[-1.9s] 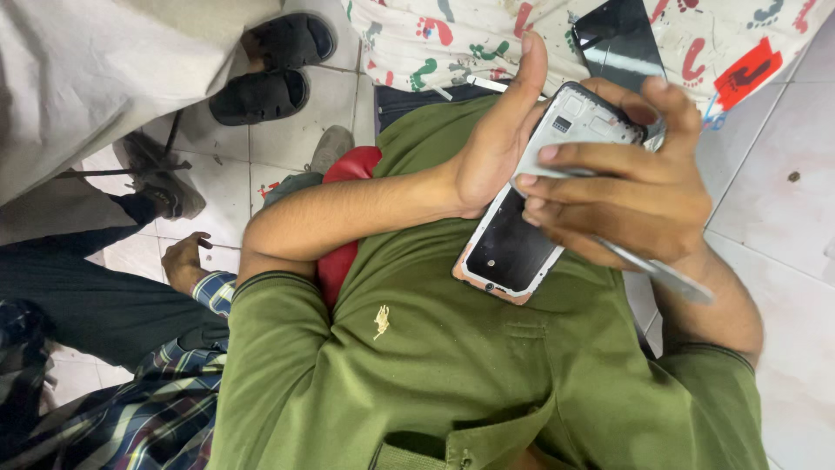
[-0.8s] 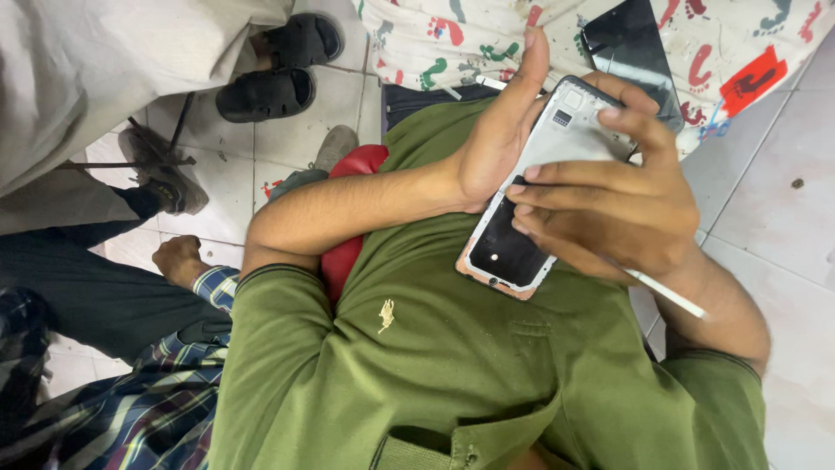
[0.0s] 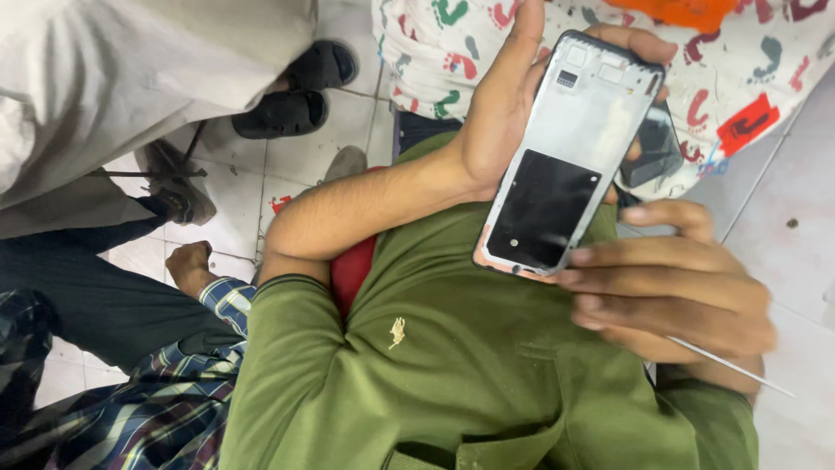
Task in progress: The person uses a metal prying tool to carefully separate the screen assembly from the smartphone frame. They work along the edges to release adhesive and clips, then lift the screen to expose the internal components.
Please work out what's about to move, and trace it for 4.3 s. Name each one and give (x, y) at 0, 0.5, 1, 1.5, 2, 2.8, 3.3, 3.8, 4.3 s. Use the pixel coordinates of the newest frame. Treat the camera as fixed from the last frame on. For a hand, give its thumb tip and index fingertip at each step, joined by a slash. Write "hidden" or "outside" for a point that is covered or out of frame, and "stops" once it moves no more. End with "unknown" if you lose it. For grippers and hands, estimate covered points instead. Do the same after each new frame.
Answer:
silver smartphone frame with black patch: (570, 154) (673, 123) (656, 80) (605, 77) (602, 36) (597, 67) (621, 7) (645, 69) (648, 64)
metal prying tool: (698, 350) (804, 314) (743, 373) hidden hidden hidden (624, 165) outside hidden
left hand: outside/(658, 63) outside outside outside outside outside outside outside/(663, 56) (635, 29)/(685, 68)
right hand: (574, 305)/(581, 297) (767, 272)/(758, 250) (656, 381)/(655, 286) (671, 392)/(606, 301) (621, 149)/(636, 153) (616, 142)/(621, 126) (646, 176)/(654, 121) (801, 21)/(777, 37) outside

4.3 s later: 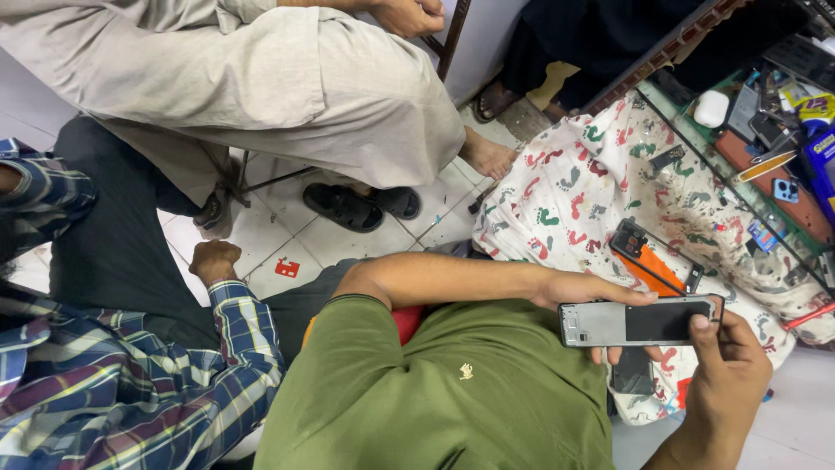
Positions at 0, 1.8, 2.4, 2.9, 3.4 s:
silver smartphone frame with black patch: (641, 322) (625, 332) (616, 327) (623, 328) (616, 329)
right hand: (701, 319)/(700, 313) (688, 337)/(683, 333) (677, 332)/(673, 329) (682, 334)/(680, 331) (671, 337)/(672, 328)

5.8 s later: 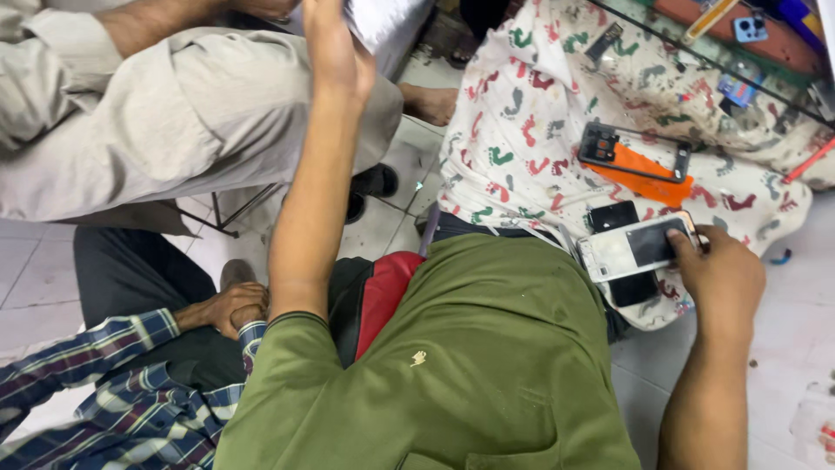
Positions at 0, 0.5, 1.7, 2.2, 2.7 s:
silver smartphone frame with black patch: (638, 247) (689, 252) stops
replacement phone screen with orange flex cable: hidden (608, 157) (640, 253) (685, 209) (691, 205)
bubble wrap sleeve: (381, 18) (606, 152) (559, 175) (580, 216) (580, 216)
left hand: outside (593, 207)/(611, 173) (557, 158)/(556, 156) (588, 193)/(607, 143) (606, 209)/(612, 189)
right hand: (677, 241)/(700, 236) (632, 230)/(605, 206) (677, 281)/(695, 294) (722, 264)/(733, 260) (730, 248)/(728, 220)

